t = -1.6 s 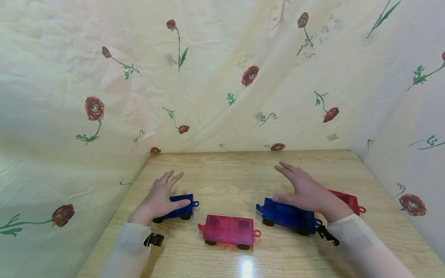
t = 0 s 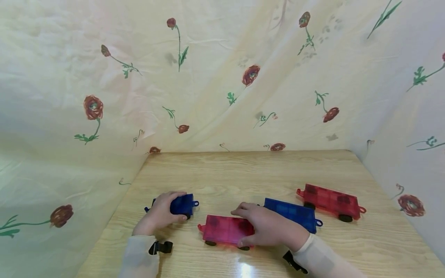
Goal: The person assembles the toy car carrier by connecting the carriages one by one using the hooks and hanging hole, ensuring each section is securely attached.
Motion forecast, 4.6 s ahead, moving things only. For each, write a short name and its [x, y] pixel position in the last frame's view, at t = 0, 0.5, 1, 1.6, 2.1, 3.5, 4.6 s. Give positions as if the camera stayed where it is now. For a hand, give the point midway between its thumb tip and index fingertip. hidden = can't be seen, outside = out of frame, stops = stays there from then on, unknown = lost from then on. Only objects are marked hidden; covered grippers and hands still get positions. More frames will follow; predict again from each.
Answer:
pinkish-red toy carriage: [229, 231] [229, 231] [227, 228] [224, 219] [224, 209] [224, 207] [221, 204]
right hand: [240, 229] [240, 235] [239, 230] [237, 219] [236, 211] [237, 209] [241, 205]

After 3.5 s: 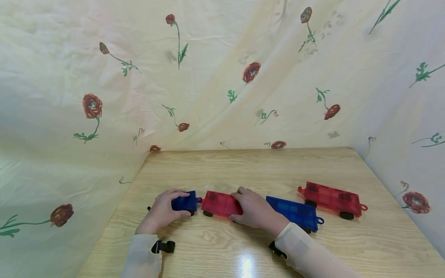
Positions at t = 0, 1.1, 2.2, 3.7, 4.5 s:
blue toy carriage: [177, 204] [173, 203] [167, 204] stops
pinkish-red toy carriage: [225, 205] [222, 203] [221, 203] [217, 205] [215, 204]
blue toy carriage: [291, 213] [291, 213] [290, 212] [284, 209] [278, 206]
left hand: [198, 204] [193, 203] [230, 199] [234, 206] [232, 206]
right hand: [238, 207] [242, 203] [277, 205] [277, 207] [271, 206]

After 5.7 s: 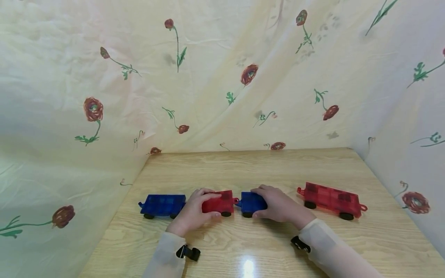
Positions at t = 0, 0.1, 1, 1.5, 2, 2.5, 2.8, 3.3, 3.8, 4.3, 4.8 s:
blue toy carriage: [164, 205] [164, 205] [164, 205] [164, 205] [164, 205] [164, 205] [164, 205] [164, 205] [159, 204] [156, 205] [155, 205]
pinkish-red toy carriage: [212, 204] [212, 204] [212, 203] [211, 203] [211, 203] [211, 203] [210, 204] [210, 204] [207, 204] [203, 204] [202, 204]
blue toy carriage: [264, 204] [264, 204] [264, 204] [263, 204] [263, 204] [263, 204] [264, 204] [264, 204] [260, 204] [256, 205] [255, 205]
right hand: [259, 203] [258, 203] [257, 203] [257, 202] [258, 204] [258, 203] [259, 203] [258, 203] [260, 203] [277, 200] [300, 191]

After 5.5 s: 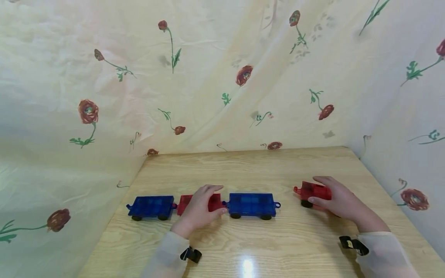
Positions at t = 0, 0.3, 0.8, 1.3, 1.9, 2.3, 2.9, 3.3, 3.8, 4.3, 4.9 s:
blue toy carriage: [152, 207] [152, 207] [152, 207] [152, 207] [147, 207] [144, 207] stops
pinkish-red toy carriage: [200, 205] [200, 205] [200, 205] [200, 205] [194, 207] [190, 209] stops
blue toy carriage: [252, 205] [251, 205] [251, 205] [251, 206] [245, 207] [242, 210] stops
red toy carriage: [328, 198] [327, 198] [327, 197] [327, 198] [324, 197] [319, 199] [310, 200] [305, 202] [301, 204] [299, 206] [296, 208]
left hand: [232, 198] [249, 202] [267, 203] [268, 208] [261, 209] [257, 213] stops
right hand: [317, 188] [319, 189] [320, 192] [320, 194] [317, 195] [312, 197] [304, 200] [299, 202] [296, 204] [294, 205] [291, 207]

